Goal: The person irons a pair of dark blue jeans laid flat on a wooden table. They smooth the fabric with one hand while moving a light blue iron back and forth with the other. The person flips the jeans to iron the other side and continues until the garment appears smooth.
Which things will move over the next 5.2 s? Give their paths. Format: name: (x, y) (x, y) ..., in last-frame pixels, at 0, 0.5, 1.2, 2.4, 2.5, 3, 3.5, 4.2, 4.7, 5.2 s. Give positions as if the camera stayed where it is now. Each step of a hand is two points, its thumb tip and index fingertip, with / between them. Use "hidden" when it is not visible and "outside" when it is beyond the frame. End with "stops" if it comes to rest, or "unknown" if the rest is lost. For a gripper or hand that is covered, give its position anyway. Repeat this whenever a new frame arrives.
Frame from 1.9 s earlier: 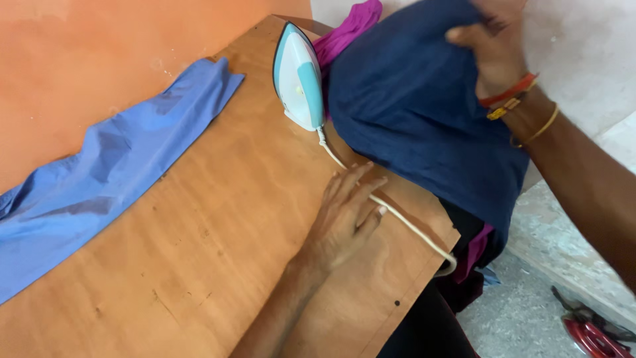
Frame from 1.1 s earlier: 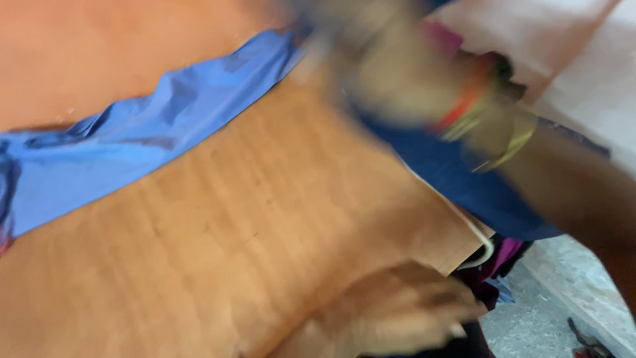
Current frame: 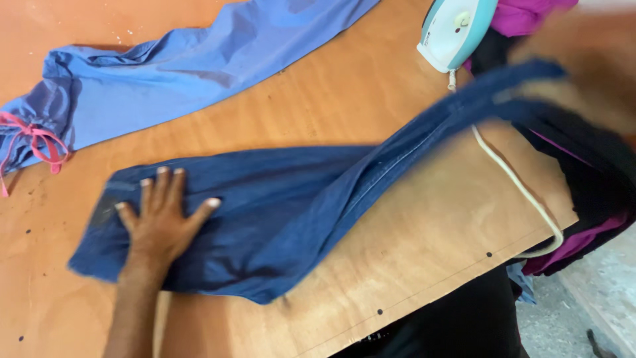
dark blue jeans: (313, 199) (192, 211) (232, 207) (205, 193) stops
light blue and white iron: (457, 26) (457, 26) (457, 26) (457, 26) (457, 26) (457, 26) (457, 26) (336, 98) (149, 161) (304, 122)
left hand: (212, 203)/(173, 169) (67, 240)/(28, 217) (117, 226)/(81, 203) (114, 212)/(79, 188) (117, 212)/(82, 186) (103, 196)/(79, 177) (109, 203)/(87, 185) (108, 205)/(83, 188) (105, 205)/(74, 187) (100, 205)/(71, 185)
right hand: (507, 96)/(509, 84) (378, 165)/(375, 147) (387, 126)/(386, 103) (320, 121)/(312, 88) (327, 124)/(319, 91) (331, 98)/(326, 71) (371, 71)/(388, 31) (311, 82)/(329, 70) (77, 164)/(116, 140) (260, 117)/(288, 97)

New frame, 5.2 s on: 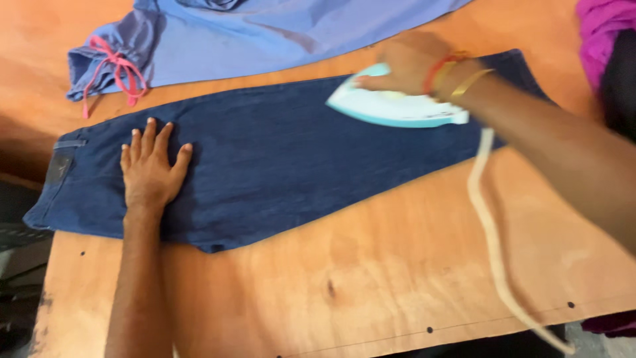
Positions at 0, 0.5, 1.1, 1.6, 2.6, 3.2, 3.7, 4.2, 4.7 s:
light blue and white iron: (397, 102) (394, 115) (251, 141) (484, 95) (433, 146) (310, 146) (239, 122) (451, 95) (334, 119)
left hand: (188, 147)/(166, 124) (192, 148)/(164, 125) (172, 140)/(169, 122) (185, 144)/(170, 122) (192, 151)/(169, 126) stops
right hand: (360, 87)/(389, 72) (364, 109)/(385, 95) (208, 133)/(235, 112) (450, 88)/(474, 73) (404, 139)/(424, 130) (276, 142)/(313, 124) (192, 111)/(220, 94) (414, 73)/(446, 63) (295, 109)/(329, 93)

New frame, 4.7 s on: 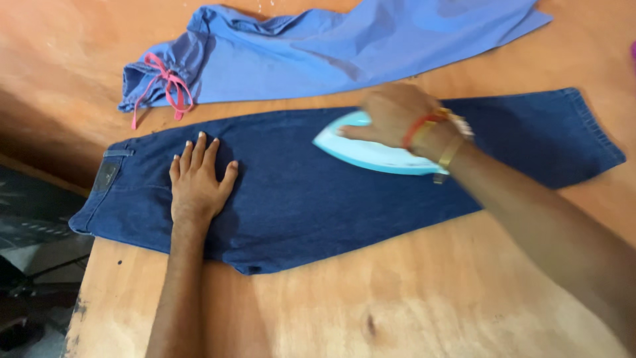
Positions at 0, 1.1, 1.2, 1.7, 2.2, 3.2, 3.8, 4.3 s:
light blue and white iron: (383, 148) (488, 131) (487, 132) (305, 153) (297, 176) (289, 147) (513, 134) (331, 153)
left hand: (235, 164)/(214, 140) (230, 163)/(211, 140) (231, 164)/(212, 140) (234, 164)/(215, 140) (214, 161)/(209, 140) (221, 161)/(210, 140) stops
right hand: (342, 135)/(376, 120) (456, 113)/(487, 101) (454, 118)/(483, 103) (280, 144)/(298, 128) (267, 178)/(284, 150) (251, 145)/(271, 120) (487, 134)/(501, 107) (298, 152)/(319, 127)

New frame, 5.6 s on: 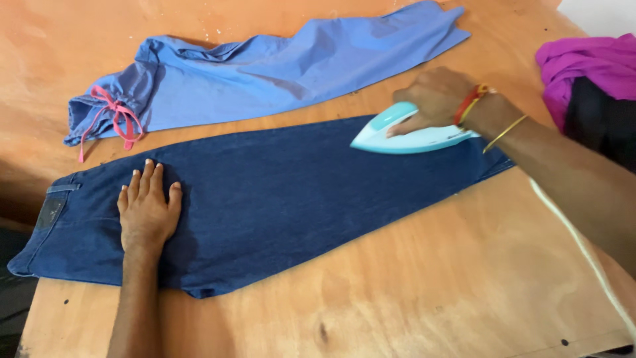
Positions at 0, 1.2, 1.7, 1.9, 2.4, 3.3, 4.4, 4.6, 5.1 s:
light blue and white iron: (412, 132) (454, 132) (248, 232) (258, 246) (445, 149) (236, 163) (245, 159) (217, 155) (379, 151)
right hand: (390, 135)/(403, 107) (422, 127)/(446, 106) (218, 246)/(236, 209) (231, 261)/(248, 223) (411, 144)/(438, 125) (199, 160)/(219, 131) (206, 159)/(229, 133) (170, 154)/(189, 128) (352, 149)/(365, 122)

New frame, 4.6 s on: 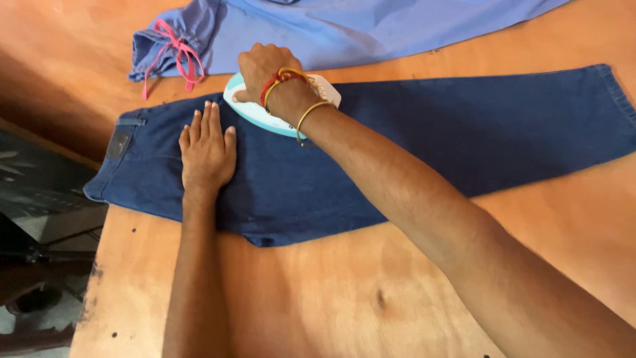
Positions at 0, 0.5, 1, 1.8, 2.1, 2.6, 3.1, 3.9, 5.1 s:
light blue and white iron: (278, 107) (450, 114) (450, 124) (286, 157) (297, 174) (290, 118) (487, 103) (356, 198) (279, 102)
left hand: (232, 130)/(214, 106) (228, 134)/(215, 111) (229, 133)/(213, 111) (213, 127)/(217, 110) (212, 128)/(219, 113) (231, 135)/(222, 111) (229, 135)/(219, 113) (232, 133)/(218, 111) (258, 145)/(227, 117)
right hand: (235, 102)/(254, 76) (421, 110)/(438, 81) (422, 125)/(439, 99) (249, 162)/(267, 132) (264, 184)/(287, 152) (254, 122)/(274, 94) (452, 100)/(477, 73) (339, 207)/(351, 173) (236, 101)/(252, 74)

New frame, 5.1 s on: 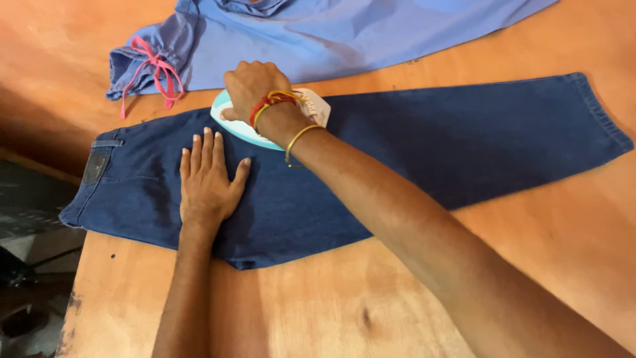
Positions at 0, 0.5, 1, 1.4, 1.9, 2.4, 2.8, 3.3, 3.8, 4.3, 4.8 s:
light blue and white iron: (268, 119) (403, 107) (460, 116) (289, 129) (336, 142) (490, 126) (308, 143) (282, 174) (285, 156) (304, 143) (495, 117)
left hand: (247, 163)/(215, 135) (245, 164)/(217, 135) (247, 163)/(216, 136) (252, 163)/(217, 136) (235, 159)/(209, 136) (236, 157)/(211, 134) (231, 158)/(219, 133) (204, 142)/(205, 124) (215, 148)/(210, 129) (234, 154)/(215, 131) (241, 156)/(217, 133)
right hand: (224, 119)/(240, 92) (377, 106)/(396, 78) (435, 118)/(450, 88) (252, 126)/(274, 103) (305, 140)/(321, 111) (456, 123)/(485, 102) (272, 140)/(298, 116) (245, 177)/(267, 145) (248, 161)/(271, 133) (277, 147)/(296, 117) (460, 113)/(486, 89)

